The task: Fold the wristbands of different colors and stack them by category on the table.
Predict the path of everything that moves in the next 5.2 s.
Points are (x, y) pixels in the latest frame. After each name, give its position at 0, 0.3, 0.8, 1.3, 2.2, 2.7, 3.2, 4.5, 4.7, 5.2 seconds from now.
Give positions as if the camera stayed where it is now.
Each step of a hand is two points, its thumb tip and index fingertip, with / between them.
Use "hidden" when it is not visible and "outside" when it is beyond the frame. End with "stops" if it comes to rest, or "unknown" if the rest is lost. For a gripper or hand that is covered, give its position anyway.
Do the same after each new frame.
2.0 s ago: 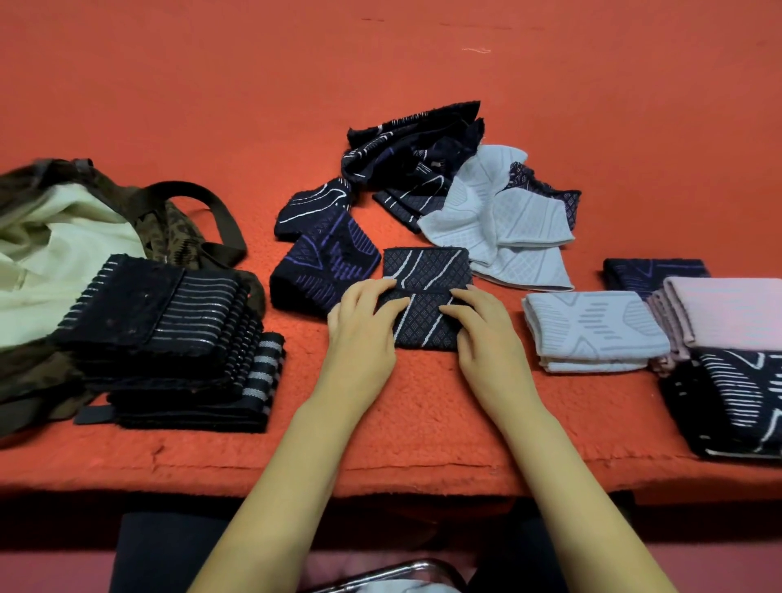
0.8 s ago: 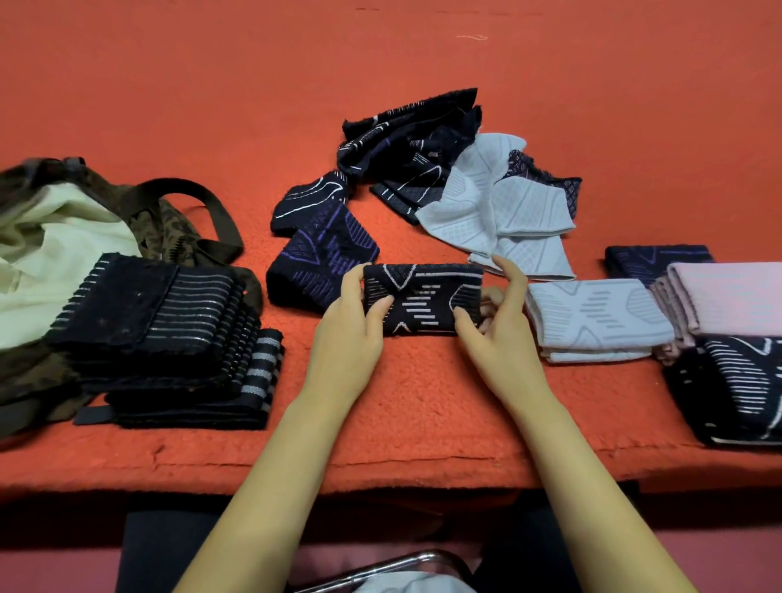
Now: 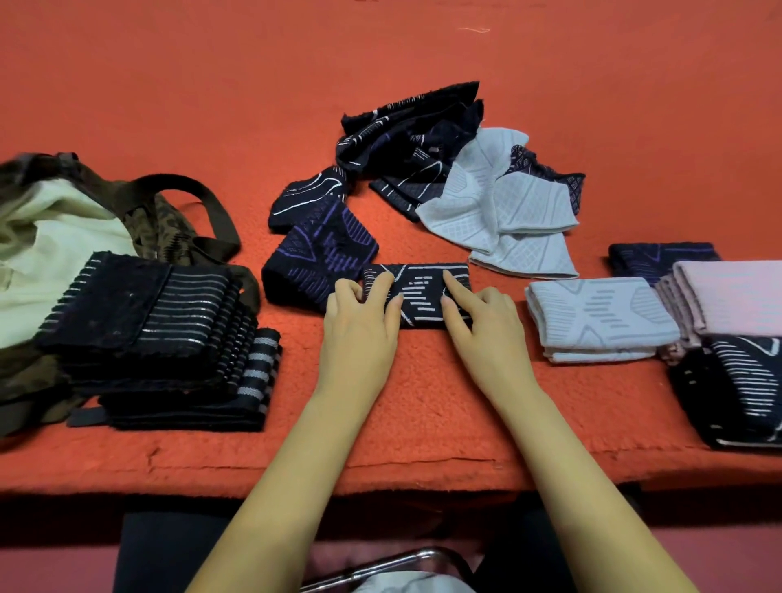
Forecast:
black wristband with white pattern: (418, 295) (417, 293) (494, 260) (751, 328) (720, 356) (768, 364) stops
navy wristband with purple pattern: (320, 253) (320, 253) (320, 253) (320, 253) (320, 253) (320, 253) (339, 245) (438, 286) (423, 286) (418, 298)
left hand: (397, 296)/(385, 276) (401, 299)/(393, 269) (493, 273)/(481, 238) outside/(775, 306) outside/(767, 337) (568, 311)/(562, 294) (335, 269)/(279, 226) (377, 244)/(372, 186) (393, 257)/(370, 222) (433, 384)/(425, 357)
right hand: (443, 299)/(444, 269) (445, 298)/(444, 266) (562, 270)/(547, 237) outside outside (599, 274)/(574, 259) (395, 245)/(380, 220) (475, 219)/(467, 179) (450, 250)/(487, 203) (453, 345)/(440, 334)

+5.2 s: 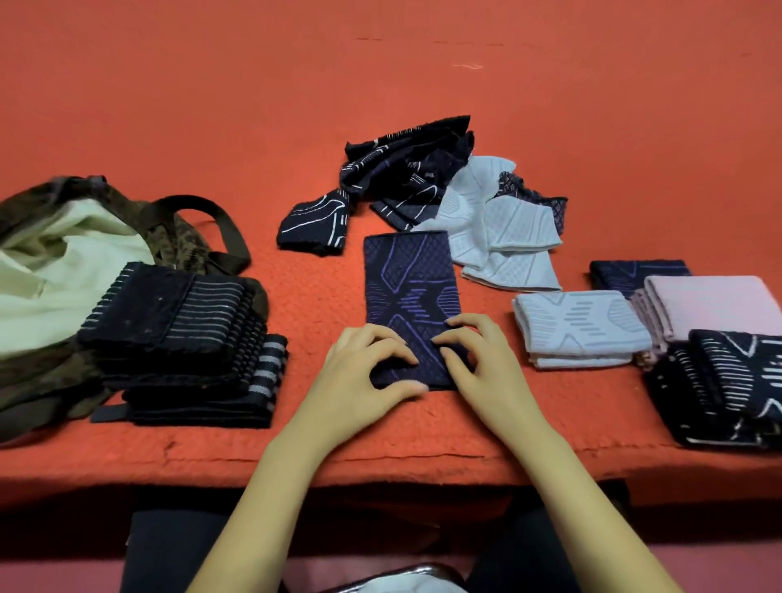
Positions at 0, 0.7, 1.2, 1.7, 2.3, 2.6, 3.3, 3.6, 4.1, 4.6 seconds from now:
navy wristband with purple pattern: (413, 308) (411, 295) (409, 282) (409, 280) (408, 282) (408, 281) (411, 295) stops
left hand: (425, 385)/(418, 361) (399, 322)/(388, 311) (391, 288)/(370, 254) (403, 298)/(391, 272) (379, 302)/(395, 291) (382, 324)/(396, 293) (373, 280)/(365, 274) (389, 294)/(371, 252) (387, 292)/(371, 255) (377, 290)/(373, 256)
right hand: (445, 352)/(433, 342) (437, 302)/(441, 309) (439, 304)/(428, 282) (421, 301)/(426, 273) (437, 312)/(424, 294) (431, 311)/(423, 293) (437, 301)/(457, 265) (444, 305)/(438, 268) (435, 291)/(429, 266) (434, 290)/(433, 265)

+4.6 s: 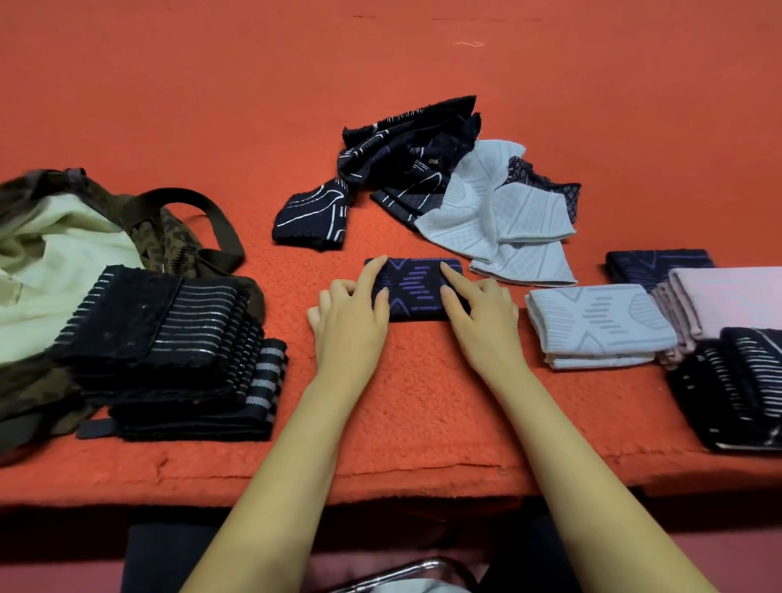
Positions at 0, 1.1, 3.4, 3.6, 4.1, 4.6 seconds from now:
navy wristband with purple pattern: (414, 289) (678, 242) (667, 253) stops
black wristband with white pattern: (312, 216) (312, 216) (313, 209) (334, 203) (411, 260) (408, 308)
left hand: (382, 287)/(377, 251) (664, 230)/(663, 222) (322, 228)/(297, 222) (328, 219)/(310, 199) (370, 247)/(362, 191) (375, 301)/(370, 269)
right hand: (443, 286)/(441, 259) (746, 238)/(718, 223) (328, 203)/(339, 193) (346, 201)/(347, 179) (435, 237)/(428, 211) (425, 300)/(426, 260)

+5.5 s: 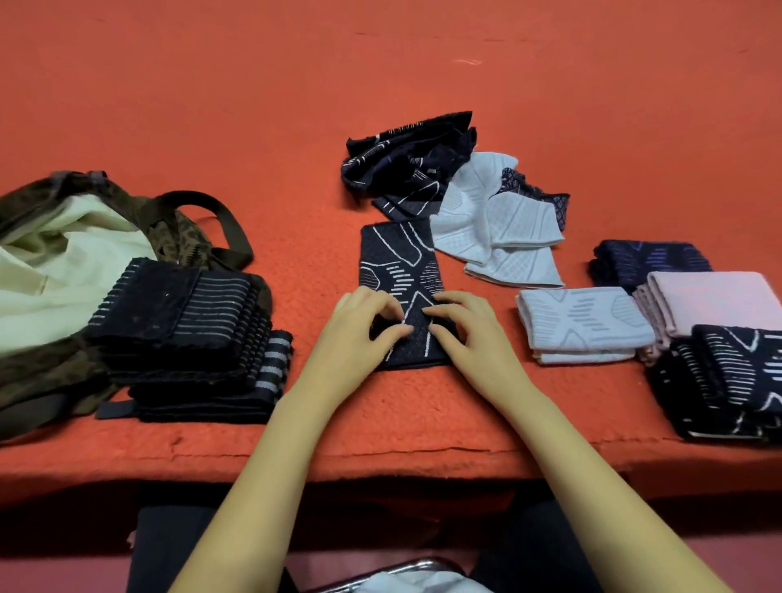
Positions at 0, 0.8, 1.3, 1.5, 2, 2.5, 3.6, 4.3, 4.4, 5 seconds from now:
left hand: (411, 328)/(403, 319) (402, 357)/(406, 340) (400, 300)/(387, 277) (395, 289)/(379, 267) (402, 298)/(386, 269) (399, 305)/(388, 282) (396, 298)/(382, 274) (387, 289)/(383, 253) (389, 290)/(384, 259) (393, 287)/(380, 260)
right hand: (431, 326)/(423, 314) (410, 354)/(416, 333) (422, 291)/(428, 289) (425, 291)/(433, 268) (422, 292)/(418, 269) (419, 301)/(415, 277) (431, 303)/(437, 287) (434, 294)/(447, 257) (431, 292)/(432, 261) (429, 286)/(435, 260)

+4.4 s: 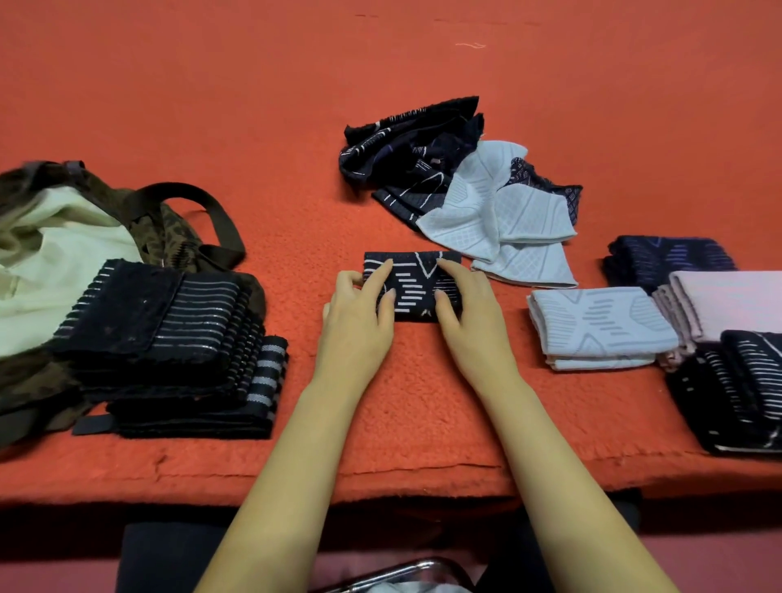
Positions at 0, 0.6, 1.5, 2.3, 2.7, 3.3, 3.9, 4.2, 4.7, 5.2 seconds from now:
black wristband with white pattern: (413, 286) (411, 286) (637, 268) outside outside (772, 350) stops
black wristband with white pattern: (412, 116) (412, 116) (412, 116) (412, 116) (412, 116) (412, 116) (412, 116) (417, 117) (419, 113) (430, 148)
left hand: (391, 291)/(386, 256) (395, 287)/(382, 257) (622, 271)/(615, 244) outside outside/(776, 317) (769, 321)/(759, 296) (419, 168)/(409, 161) (386, 106)/(388, 94) (411, 99)/(401, 107) (394, 116)/(382, 107)
right hand: (437, 293)/(438, 258) (434, 286)/(440, 258) (705, 262)/(684, 228) outside outside outside (489, 161)/(483, 143) (451, 107)/(440, 90) (435, 104)/(431, 91) (465, 128)/(449, 100)

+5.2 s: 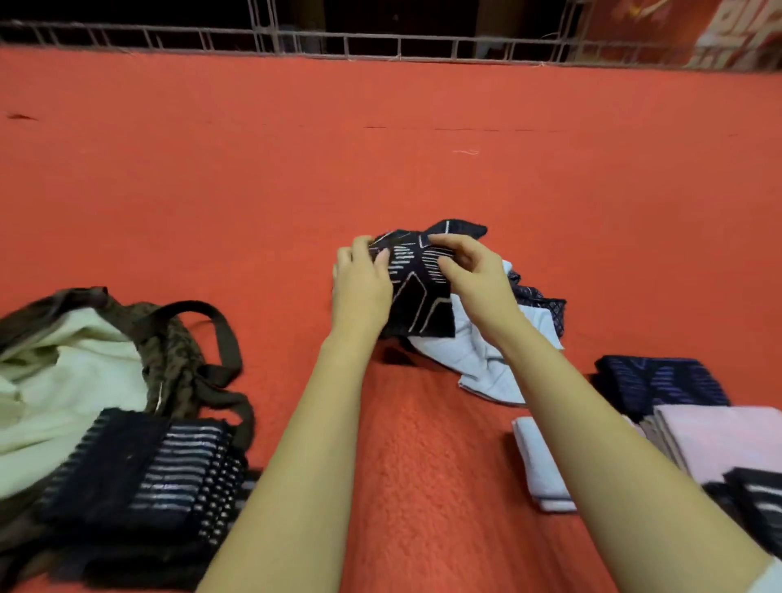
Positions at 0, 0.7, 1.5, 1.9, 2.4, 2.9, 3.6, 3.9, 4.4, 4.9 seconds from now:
black wristband with white pattern: (417, 271) (400, 442) (397, 429) (390, 439) (390, 435) (399, 424) (397, 416) stops
left hand: (381, 251)/(372, 240) (370, 448)/(330, 414) (364, 438)/(367, 421) (400, 546)/(390, 508) (387, 517)/(379, 493) (374, 420)/(354, 420) (387, 454)/(377, 417) (375, 445)/(372, 411) (367, 452)/(379, 413) (397, 467)/(390, 420)
right hand: (444, 263)/(428, 241) (422, 440)/(422, 397) (427, 444)/(421, 427) (420, 494)/(408, 483) (410, 501)/(411, 495) (418, 453)/(435, 438) (427, 448)/(426, 412) (421, 452)/(426, 410) (430, 452)/(424, 417) (415, 461)/(417, 424)

